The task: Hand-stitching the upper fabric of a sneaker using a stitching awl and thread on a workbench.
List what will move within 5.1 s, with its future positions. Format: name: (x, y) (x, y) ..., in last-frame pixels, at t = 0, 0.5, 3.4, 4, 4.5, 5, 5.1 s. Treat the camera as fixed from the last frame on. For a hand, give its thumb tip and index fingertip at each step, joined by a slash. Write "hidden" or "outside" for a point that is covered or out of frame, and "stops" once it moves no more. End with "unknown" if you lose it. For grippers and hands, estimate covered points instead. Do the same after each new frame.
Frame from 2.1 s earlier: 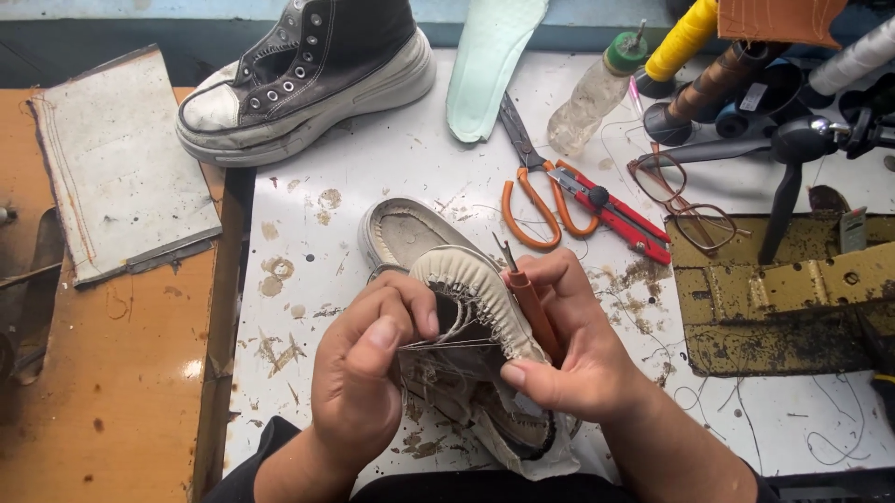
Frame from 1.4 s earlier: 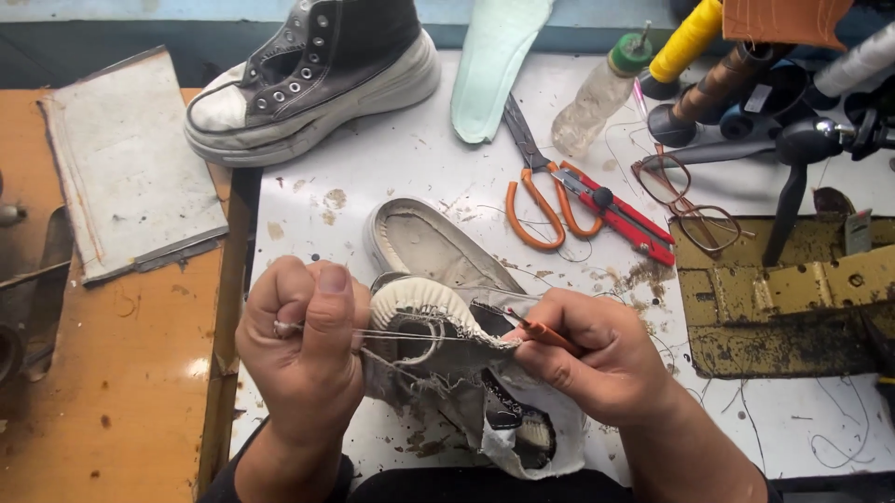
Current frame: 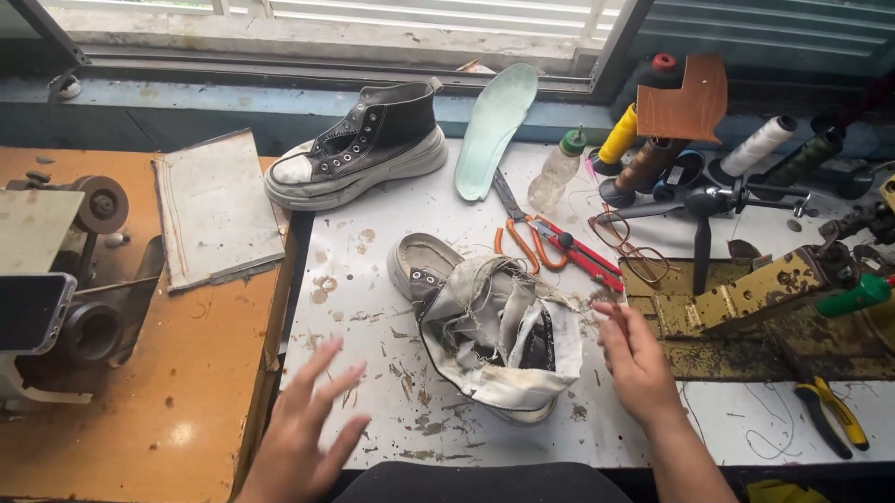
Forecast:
orange-handled seam ripper awl: (615, 316) (595, 376) (572, 393) stops
left hand: (368, 420)/(363, 362) (357, 466)/(362, 426) (347, 105)/(356, 89) (306, 91)/(296, 62) (271, 421)/(242, 374) (408, 288)/(411, 278) (433, 281)/(439, 271)
right hand: (605, 326)/(594, 307) (581, 357)/(589, 329) (602, 352)/(606, 329) (608, 346)/(612, 323) (602, 351)/(609, 333) (593, 340)/(594, 326) (577, 313)/(574, 319)

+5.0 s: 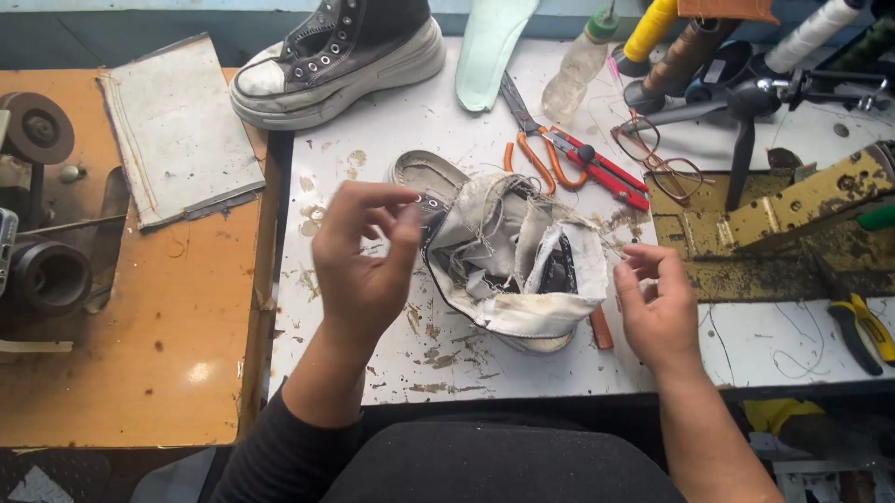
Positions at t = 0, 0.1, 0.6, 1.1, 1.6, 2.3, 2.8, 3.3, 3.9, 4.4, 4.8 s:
black and white canvas sneaker upper: (515, 258) (515, 258) (509, 226) (510, 218) (493, 195) (496, 230) (489, 233) (486, 238) (492, 234) (490, 241) (491, 246)
left hand: (418, 207)/(420, 196) (447, 198)/(452, 188) (514, 238)/(493, 214) (477, 222)/(470, 230) (487, 240)/(505, 210) (483, 232)/(480, 238) (475, 220)/(486, 216) (534, 284)/(462, 233) (504, 244)/(485, 257) (511, 263)/(479, 257) (481, 243)/(462, 261)
right hand: (620, 264)/(621, 250) (605, 235)/(599, 243) (542, 226)/(543, 219) (548, 246)/(548, 215) (533, 267)/(539, 236) (535, 270)/(530, 233) (530, 254)/(536, 232) (526, 274)/(544, 249) (514, 268)/(535, 245) (507, 276)/(529, 248) (509, 268)/(515, 254)

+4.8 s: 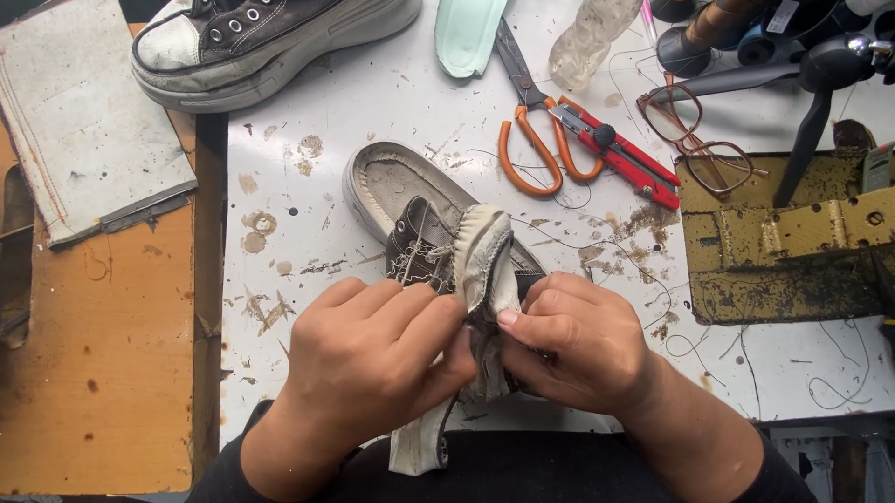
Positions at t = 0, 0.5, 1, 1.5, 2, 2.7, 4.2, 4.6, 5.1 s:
black and white canvas sneaker upper: (473, 319) (477, 359) (480, 388) (468, 416) (486, 434) (521, 392) (513, 411) stops
orange-handled seam ripper awl: (582, 298) (582, 298) (582, 298) (582, 298) (575, 248) (605, 224) stops
left hand: (460, 311)/(434, 334) (474, 392)/(442, 388) (454, 342)/(456, 358) (424, 363)/(419, 383) (425, 390)/(425, 403) (436, 354)/(455, 362) (435, 355)/(496, 339) (435, 358)/(431, 379) (438, 358)/(428, 378)
right hand: (499, 324)/(507, 319) (523, 400)/(541, 385) (584, 359)/(561, 325) (597, 351)/(605, 326) (596, 270)/(594, 258) (613, 229)/(604, 228) stops

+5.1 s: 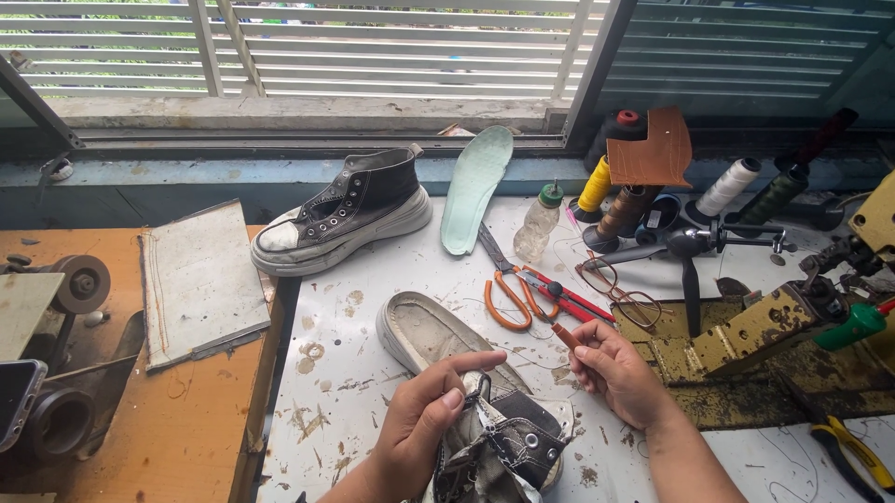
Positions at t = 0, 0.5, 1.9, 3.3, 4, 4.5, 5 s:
black and white canvas sneaker upper: (506, 440) (506, 441) (506, 441) (444, 429) (443, 432) (446, 432) (447, 425)
orange-handled seam ripper awl: (565, 337) (565, 337) (564, 337) (584, 303) (536, 356) (552, 348) (532, 353)
left hand: (456, 394)/(448, 420) (456, 396)/(449, 421) (457, 396)/(449, 421) (453, 315)/(509, 294) (465, 344)/(527, 329) (465, 339)/(531, 330) (475, 326)/(516, 340)
right hand: (578, 350)/(573, 344) (577, 351)/(572, 344) (576, 350)/(572, 344) (599, 314)/(592, 296) (563, 339)/(533, 343) (565, 352)/(549, 347) (544, 343)/(531, 351)

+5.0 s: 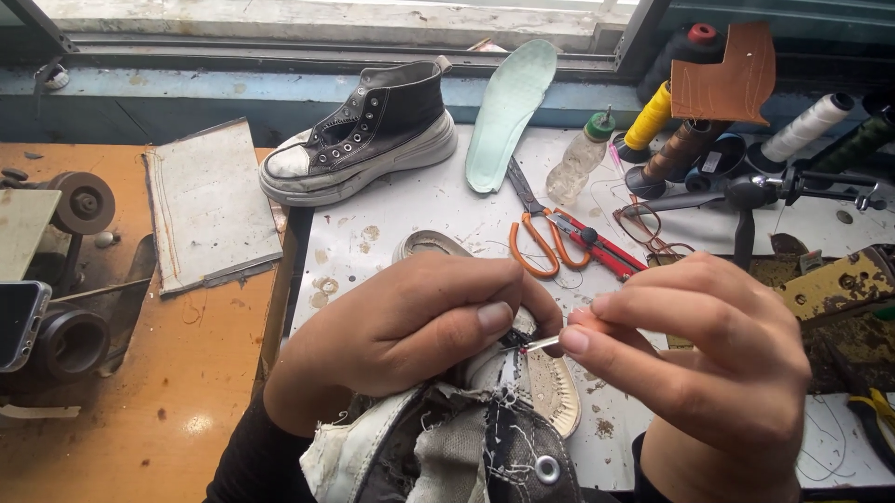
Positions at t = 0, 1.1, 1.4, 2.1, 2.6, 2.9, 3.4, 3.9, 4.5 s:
black and white canvas sneaker upper: (461, 426) (514, 393) (524, 405) (502, 420) (505, 426) (504, 429) (510, 445) (515, 434) (529, 380)
orange-handled seam ripper awl: (566, 337) (589, 307) (623, 352) (575, 397) (576, 350) (566, 355) (541, 404) (556, 370) (640, 343)
left hand: (505, 313)/(551, 325) (529, 294)/(515, 303) (528, 362)/(508, 340) (468, 384)/(477, 394) (454, 374)/(444, 398) (460, 381)/(445, 404) (501, 392)/(497, 397) (495, 355)/(494, 348) (537, 314)/(499, 317)
right hand: (584, 330)/(568, 338) (546, 337)/(597, 340) (553, 370)/(615, 367) (522, 412)/(569, 402) (563, 351)/(536, 352) (556, 347)/(526, 356) (537, 415)/(534, 378) (530, 377)/(561, 384) (571, 337)/(600, 351)

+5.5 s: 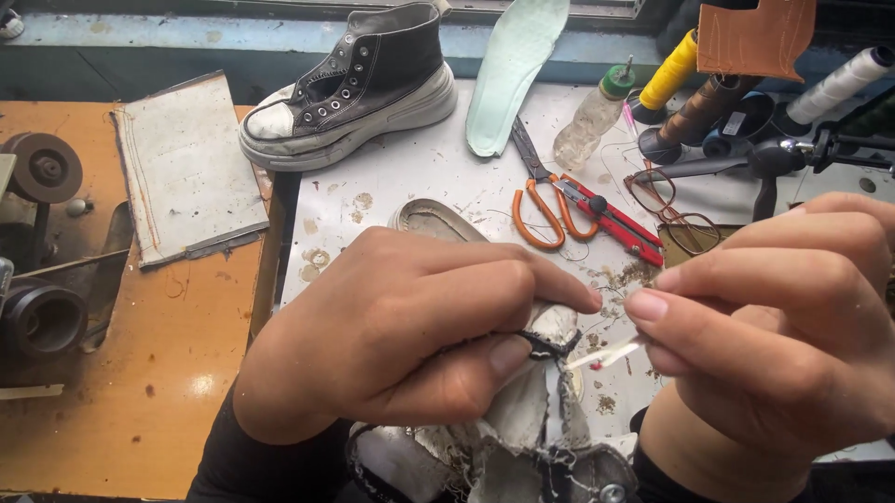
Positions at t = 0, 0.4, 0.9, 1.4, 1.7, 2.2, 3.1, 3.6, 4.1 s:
black and white canvas sneaker upper: (517, 426) (520, 416) (526, 412) (522, 404) (526, 393) (553, 401) (531, 408) (536, 410) (544, 410)
orange-handled seam ripper awl: (632, 344) (631, 330) (634, 332) (633, 357) (645, 302) (679, 360) (635, 339) (636, 328) (631, 335)
left hand: (501, 334)/(511, 331) (502, 332)/(552, 315) (514, 322)/(526, 328) (582, 288)/(546, 285) (559, 278)/(525, 283) (536, 340)/(506, 338) (506, 329)/(491, 339) (501, 325)/(517, 331) (530, 315)/(521, 325)
right hand: (666, 331)/(642, 311) (662, 298)/(635, 305) (656, 295)/(629, 308) (675, 365)/(661, 296) (596, 308)/(635, 320) (567, 357)/(632, 357) (643, 340)/(638, 303) (655, 348)/(648, 301) (635, 350)/(637, 306)

